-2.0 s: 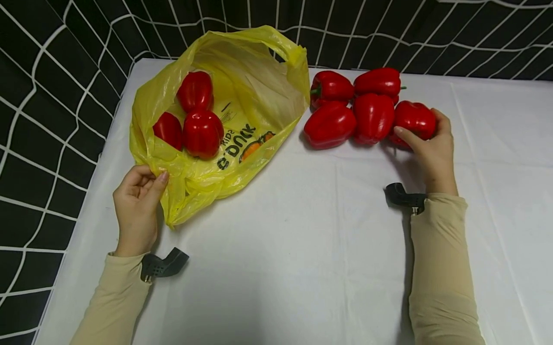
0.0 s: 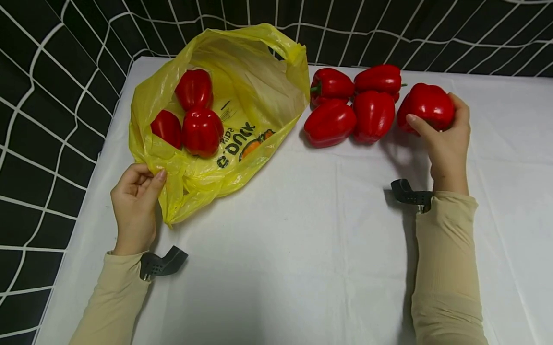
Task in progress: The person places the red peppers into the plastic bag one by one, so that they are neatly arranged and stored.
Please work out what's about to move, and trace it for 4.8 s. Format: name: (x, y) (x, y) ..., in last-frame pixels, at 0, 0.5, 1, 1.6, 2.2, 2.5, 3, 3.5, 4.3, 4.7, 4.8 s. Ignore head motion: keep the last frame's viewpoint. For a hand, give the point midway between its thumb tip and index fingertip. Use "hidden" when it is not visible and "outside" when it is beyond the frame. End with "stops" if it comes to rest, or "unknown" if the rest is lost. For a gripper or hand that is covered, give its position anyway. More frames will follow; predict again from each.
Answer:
red bell pepper: (426, 109) (424, 100) (423, 95) (416, 93) (401, 98) (390, 101) (376, 106) (366, 109) (338, 119) (334, 118) (330, 117)
right hand: (426, 111) (424, 105) (422, 100) (413, 99) (400, 101) (391, 103) (379, 108) (369, 111) (345, 122) (340, 121) (337, 120)

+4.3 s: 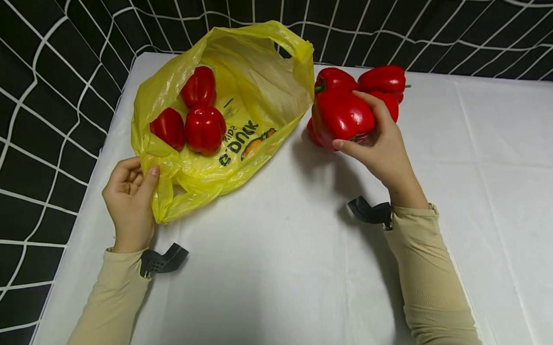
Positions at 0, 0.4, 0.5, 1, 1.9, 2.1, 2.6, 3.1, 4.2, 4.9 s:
red bell pepper: (342, 119) (337, 118) (334, 117) (297, 112) (256, 106) (256, 110) (254, 119) (254, 123) stops
right hand: (349, 122) (344, 121) (341, 120) (308, 115) (271, 108) (269, 110) (268, 120) (269, 124) stops

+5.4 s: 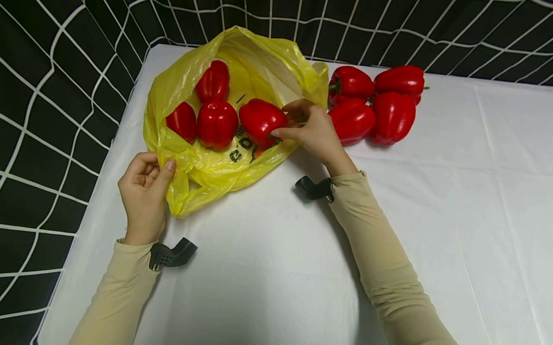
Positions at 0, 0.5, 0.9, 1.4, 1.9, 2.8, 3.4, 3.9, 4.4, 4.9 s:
red bell pepper: (263, 122) (258, 123) (254, 116) (245, 95) (235, 89) stops
right hand: (289, 126) (288, 137) (283, 135) (275, 125) (264, 112) (289, 127) (312, 126) (346, 108) (371, 100) (391, 96)

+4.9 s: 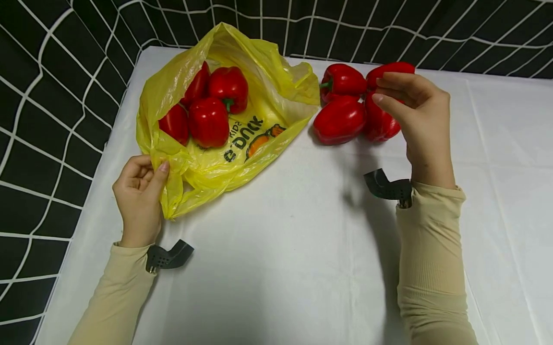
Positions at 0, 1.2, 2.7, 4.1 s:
right hand: (381, 93) (404, 95) (400, 113) (389, 114)

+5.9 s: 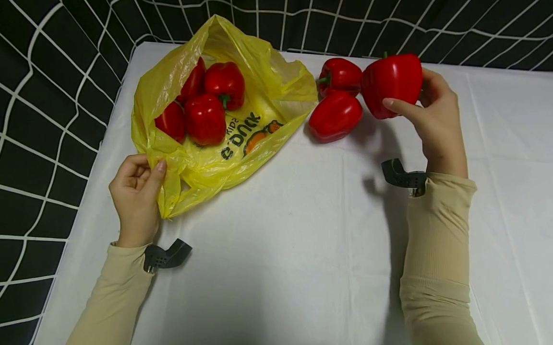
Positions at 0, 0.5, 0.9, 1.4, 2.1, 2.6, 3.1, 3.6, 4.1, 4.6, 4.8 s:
red bell pepper: (391, 86) (394, 76) (392, 74) (368, 81) (320, 103) (282, 123) (264, 133) (229, 142) (207, 149) stops
right hand: (398, 92) (402, 84) (399, 82) (379, 88) (334, 108) (298, 128) (281, 138) (249, 144) (229, 148) (230, 157) (231, 159)

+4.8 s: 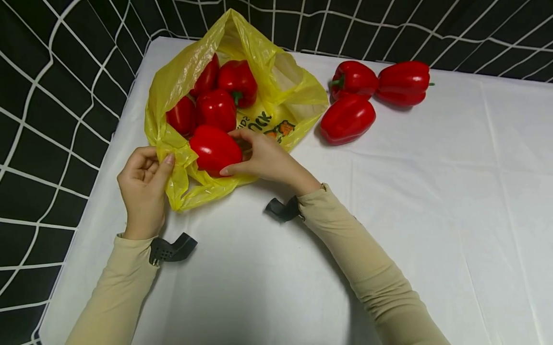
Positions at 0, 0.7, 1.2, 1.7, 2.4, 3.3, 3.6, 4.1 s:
red bell pepper: (216, 149) (204, 146) (196, 139) stops
right hand: (241, 157) (233, 156) (225, 150) (231, 151) (259, 148) (301, 117) (316, 109) (357, 90)

